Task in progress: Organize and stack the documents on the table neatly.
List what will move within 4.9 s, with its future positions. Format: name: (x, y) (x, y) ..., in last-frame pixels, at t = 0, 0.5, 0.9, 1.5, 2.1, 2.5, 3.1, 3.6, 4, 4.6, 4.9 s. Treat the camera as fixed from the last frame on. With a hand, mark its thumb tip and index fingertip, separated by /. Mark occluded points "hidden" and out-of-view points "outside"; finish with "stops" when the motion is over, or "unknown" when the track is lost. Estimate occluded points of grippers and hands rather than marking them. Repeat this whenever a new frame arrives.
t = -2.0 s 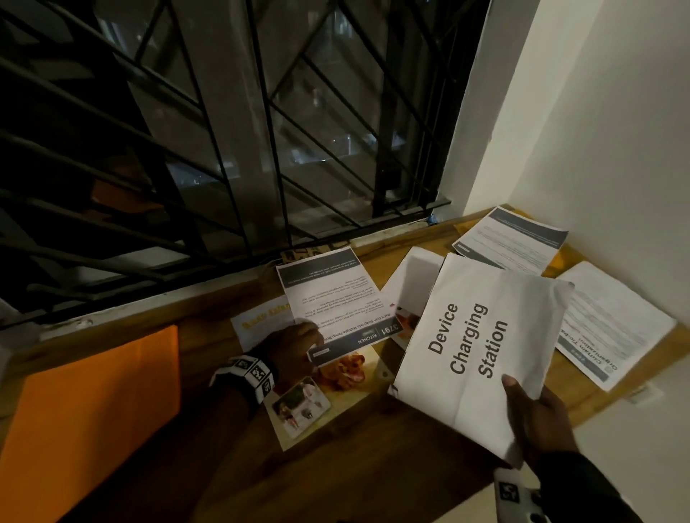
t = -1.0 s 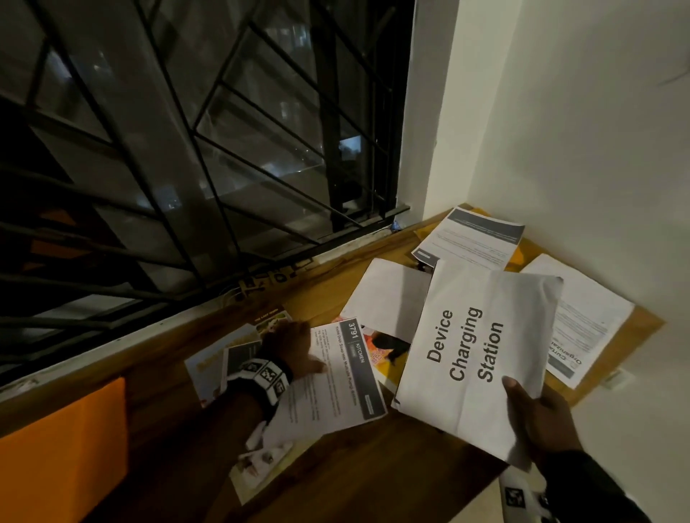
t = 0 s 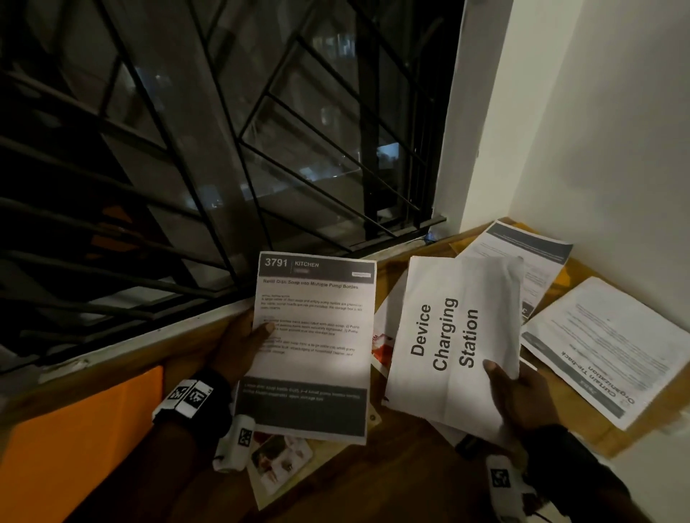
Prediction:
stack of white printed papers (with Device Charging Station sheet): (455, 340) (422, 342) (342, 359) (322, 329) (329, 326) (342, 377) (379, 384) (305, 391) (292, 380) (266, 336) (283, 334)
3791 Kitchen printed sheet: (310, 345) (354, 369) (334, 359) (318, 331) (326, 326) (340, 377) (377, 384) (305, 391) (292, 380) (266, 336) (283, 334)
white sheet with blue and yellow table: (392, 307) (392, 307) (392, 307) (392, 307) (392, 307) (392, 307) (392, 307) (452, 319) (447, 322) (438, 375) (449, 405)
left hand: (273, 323)/(279, 311) (313, 346)/(313, 329) (290, 344)/(293, 338) (273, 339)/(278, 328) (287, 350)/(289, 334) (304, 394)/(304, 369) (352, 400)/(349, 383) (285, 411)/(277, 408) (267, 392)/(263, 397) (249, 355)/(253, 346) (270, 349)/(272, 341)
right hand: (490, 358)/(485, 365) (417, 363)/(411, 362) (376, 366)/(376, 348) (351, 335)/(348, 318) (361, 350)/(360, 340) (382, 395)/(378, 376) (423, 380)/(413, 367) (406, 346)/(410, 307) (400, 350)/(405, 312) (441, 414)/(424, 399) (507, 427)/(481, 417)

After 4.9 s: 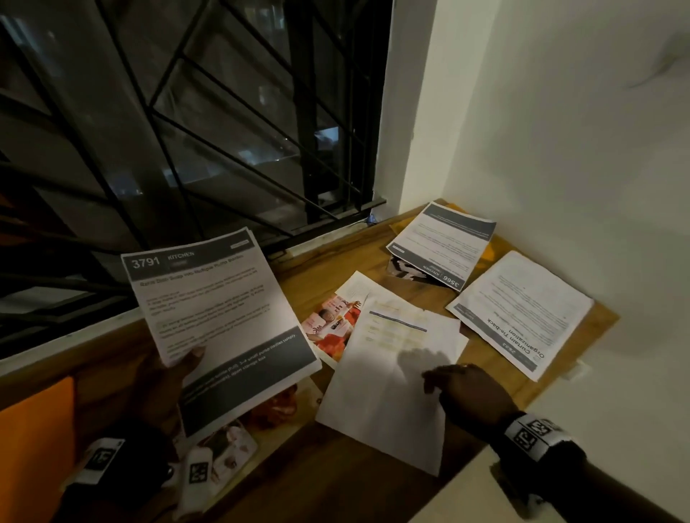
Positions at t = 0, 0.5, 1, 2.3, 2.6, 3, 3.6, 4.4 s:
stack of white printed papers (with Device Charging Station sheet): (218, 327) (278, 354) (285, 362) (280, 384) (299, 374) (343, 312) (380, 294) (372, 314)
3791 Kitchen printed sheet: (218, 327) (278, 354) (285, 362) (250, 376) (241, 349) (265, 261) hidden hidden
white sheet with blue and yellow table: (390, 380) (411, 385) (425, 380) (334, 383) (311, 378) (345, 318) (367, 302) (364, 318)
Curtain Tie-back Organization sheet: (521, 313) (521, 313) (521, 313) (521, 313) (521, 313) (521, 313) (521, 313) (518, 327)
left hand: (203, 344)/(206, 334) (254, 367)/(252, 345) (260, 370)/(256, 353) (247, 363)/(253, 365) (268, 374)/(265, 355) (308, 326)/(308, 314) (371, 321)/(354, 311) (369, 326)/(327, 320)
right hand: (443, 393)/(421, 386) (431, 411)/(467, 367) (439, 411)/(472, 393) (365, 365)/(365, 338) (342, 364)/(345, 333) (389, 319)/(385, 301) (415, 316)/(407, 294) (488, 291)/(472, 282)

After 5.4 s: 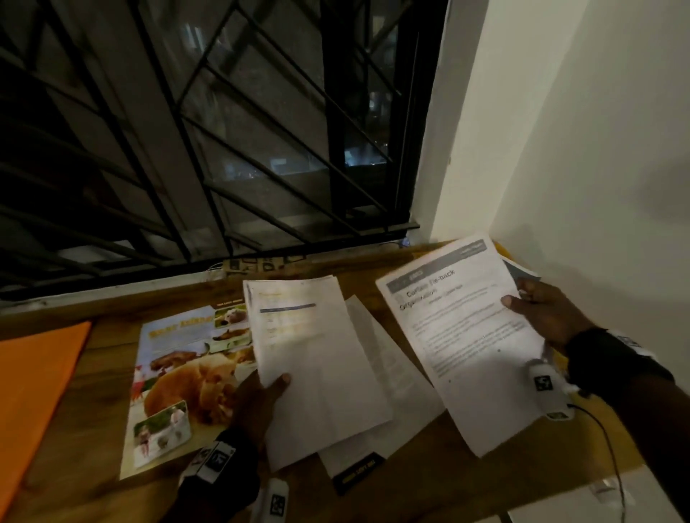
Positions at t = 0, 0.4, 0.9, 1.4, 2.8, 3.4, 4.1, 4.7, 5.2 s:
stack of white printed papers (with Device Charging Station sheet): (315, 367) (301, 366) (319, 368) (336, 286) (311, 303) (291, 314) (313, 336) (313, 353) (338, 341)
white sheet with blue and yellow table: (318, 367) (287, 372) hidden hidden hidden hidden hidden hidden hidden
Curtain Tie-back Organization sheet: (469, 340) (350, 358) (318, 368) (336, 289) (317, 300) (296, 312) (318, 332) (313, 349) hidden
3566 Kitchen printed sheet: (522, 275) (522, 275) (522, 275) (522, 275) (474, 281) (454, 314) (448, 329) (387, 306) (343, 336)
left hand: (286, 370)/(282, 361) (276, 345)/(288, 354) (296, 365)/(291, 352) (299, 334)/(298, 314) (294, 327)/(283, 317) (275, 333)/(259, 329) (291, 355)/(285, 348) (297, 346)/(293, 339) (316, 355)/(304, 342)
right hand: (503, 300)/(498, 295) (377, 321)/(375, 310) (356, 330)/(361, 316) (375, 301)/(372, 285) (444, 326)/(448, 299) (395, 314)/(406, 330) (442, 292)/(443, 279) (415, 280)/(409, 279) (367, 310)/(364, 307)

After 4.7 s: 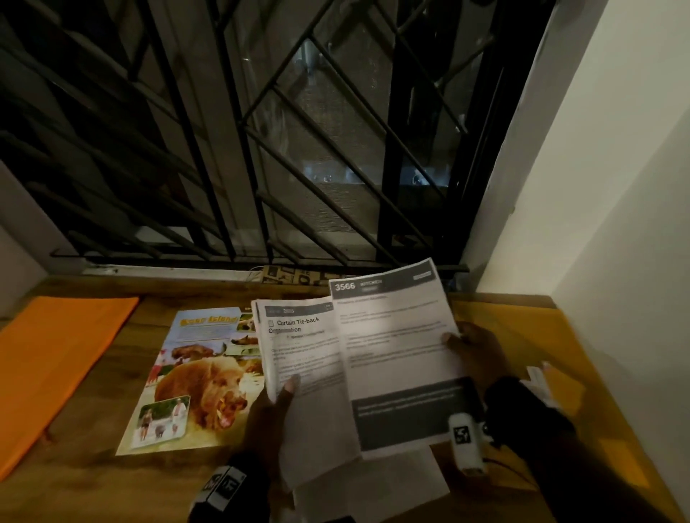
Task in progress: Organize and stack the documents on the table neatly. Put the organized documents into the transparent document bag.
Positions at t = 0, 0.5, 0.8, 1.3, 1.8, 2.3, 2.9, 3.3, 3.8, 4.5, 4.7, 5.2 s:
stack of white printed papers (with Device Charging Station sheet): (313, 388) (347, 383) (353, 377) (349, 344) (346, 348) (347, 346) (307, 354) (227, 381) (211, 399) (188, 364) stops
3566 Kitchen printed sheet: (403, 358) (347, 382) (352, 377) (348, 346) (346, 349) (347, 348) (303, 355) (219, 382) (206, 399) (188, 364) stops
left hand: (298, 377)/(297, 367) (316, 391)/(308, 373) (318, 384)/(315, 367) (308, 355)/(307, 333) (310, 346)/(308, 327) (316, 370)/(313, 347) (242, 390)/(231, 362) (110, 403)/(114, 388) (96, 413)/(81, 377) (360, 393)/(359, 366) (437, 401)/(433, 374) (494, 433)/(479, 403)
right hand: (443, 335)/(438, 333) (383, 355)/(381, 351) (390, 351)/(386, 342) (385, 343)/(391, 317) (376, 340)/(383, 320) (379, 365)/(387, 343) (311, 384)/(316, 369) (197, 404)/(202, 385) (175, 395)/(211, 387) (453, 394)/(458, 387) (552, 414)/(572, 423) (597, 422)/(621, 431)

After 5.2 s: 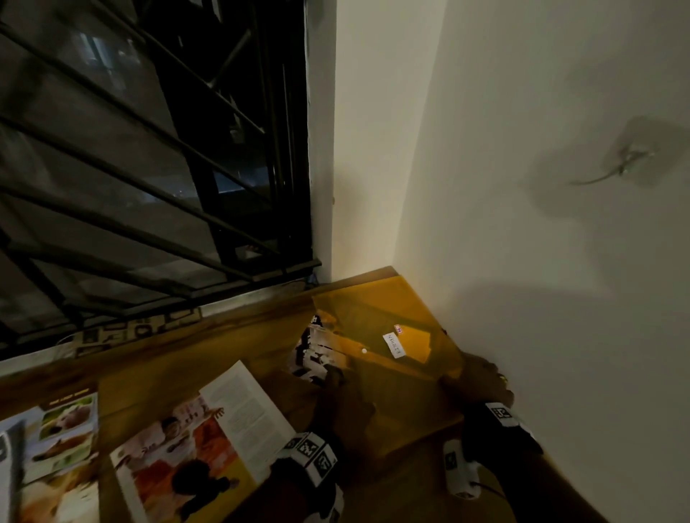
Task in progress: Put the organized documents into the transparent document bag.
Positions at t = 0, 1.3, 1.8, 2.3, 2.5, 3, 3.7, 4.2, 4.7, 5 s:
stack of white printed papers (with Device Charging Station sheet): (6, 474) (6, 474) (6, 474) (6, 474) (6, 474) (6, 474) outside outside outside (20, 474)
3566 Kitchen printed sheet: (6, 474) (6, 474) (6, 474) (6, 474) (6, 474) (6, 474) outside outside outside (20, 474)
transparent yellow document bag: (388, 356) (211, 439) outside outside outside outside outside stops
left hand: (369, 413)/(353, 389) (171, 452)/(187, 441) outside unknown
right hand: (439, 363)/(457, 361) (231, 438)/(196, 386) outside outside outside outside outside outside outside outside

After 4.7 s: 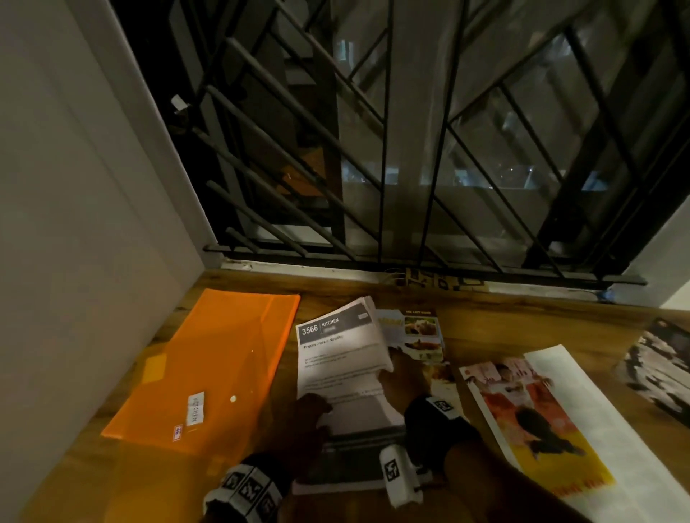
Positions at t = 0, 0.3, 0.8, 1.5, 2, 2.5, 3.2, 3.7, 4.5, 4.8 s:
stack of white printed papers (with Device Charging Station sheet): (347, 394) (366, 351) (377, 321) (346, 361) (324, 369) (312, 419) (289, 391) (283, 405) (240, 406) (250, 397)
3566 Kitchen printed sheet: (347, 394) (366, 351) (377, 321) (346, 361) (324, 369) (312, 419) (289, 391) (283, 405) (240, 406) (250, 397)
transparent yellow document bag: (192, 421) (192, 421) (192, 421) (196, 432) (194, 433) (194, 434) (201, 430) (210, 432) (244, 407) hidden
left hand: (330, 422)/(334, 396) (329, 341)/(325, 321) (343, 341)/(345, 337) (262, 382)/(263, 391) (242, 429)/(239, 412) (248, 435)/(232, 393) (228, 463)/(250, 412) (264, 420)/(246, 391) (283, 423)/(273, 414) unknown
right hand: (376, 364)/(370, 358) (403, 332)/(400, 319) (399, 336)/(401, 322) (377, 363)/(378, 351) (355, 367)/(354, 350) (339, 395)/(330, 384) (321, 379)/(316, 368) (325, 385)/(321, 392) (278, 385)/(297, 412) unknown

